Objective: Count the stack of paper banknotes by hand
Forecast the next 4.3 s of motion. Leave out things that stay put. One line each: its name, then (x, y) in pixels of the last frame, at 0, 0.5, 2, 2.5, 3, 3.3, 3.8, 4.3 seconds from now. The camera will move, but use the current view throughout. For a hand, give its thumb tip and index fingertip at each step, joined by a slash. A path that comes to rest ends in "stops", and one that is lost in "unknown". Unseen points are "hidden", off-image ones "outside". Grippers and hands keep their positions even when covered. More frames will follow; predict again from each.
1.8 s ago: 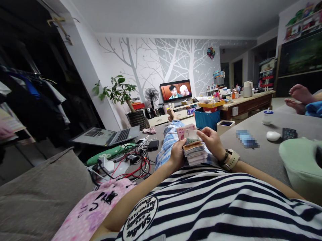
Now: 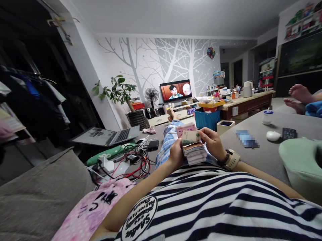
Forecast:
left hand: (184, 137)/(188, 134) (184, 138)/(187, 136) (185, 137)/(187, 139) (184, 137)/(190, 132) (187, 139)/(192, 133) (187, 138)/(192, 132) (187, 138)/(194, 134) (187, 139)/(195, 136)

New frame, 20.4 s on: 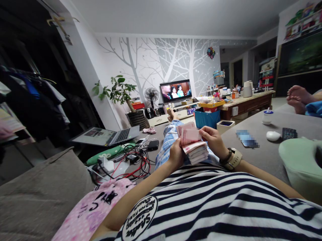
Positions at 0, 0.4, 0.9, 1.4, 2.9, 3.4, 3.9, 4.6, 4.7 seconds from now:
left hand: (182, 137)/(188, 138) (183, 137)/(189, 136) (183, 137)/(188, 136) (183, 137)/(189, 136) (184, 136)/(188, 137) (189, 138)/(192, 139) (182, 134)/(190, 136) (190, 140)/(193, 142) (193, 143)/(195, 141)
right hand: (200, 131)/(202, 138) (200, 131)/(203, 138) (200, 131)/(202, 138) (200, 131)/(203, 138) (200, 131)/(201, 137) (198, 131)/(202, 137) (198, 132)/(201, 137) (193, 138)/(191, 138) (193, 139)/(192, 138)

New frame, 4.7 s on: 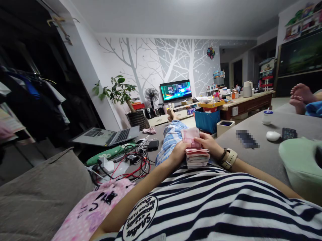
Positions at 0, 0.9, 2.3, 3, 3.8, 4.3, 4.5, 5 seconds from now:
left hand: (192, 143)/(195, 141) (187, 141)/(192, 142) (183, 139)/(187, 142) (183, 139)/(187, 142) (184, 138)/(189, 138) (184, 138)/(188, 138) (183, 138)/(187, 138) (183, 140)/(188, 141)
right hand: (193, 139)/(192, 138) (195, 136)/(194, 136) (198, 133)/(200, 136) stops

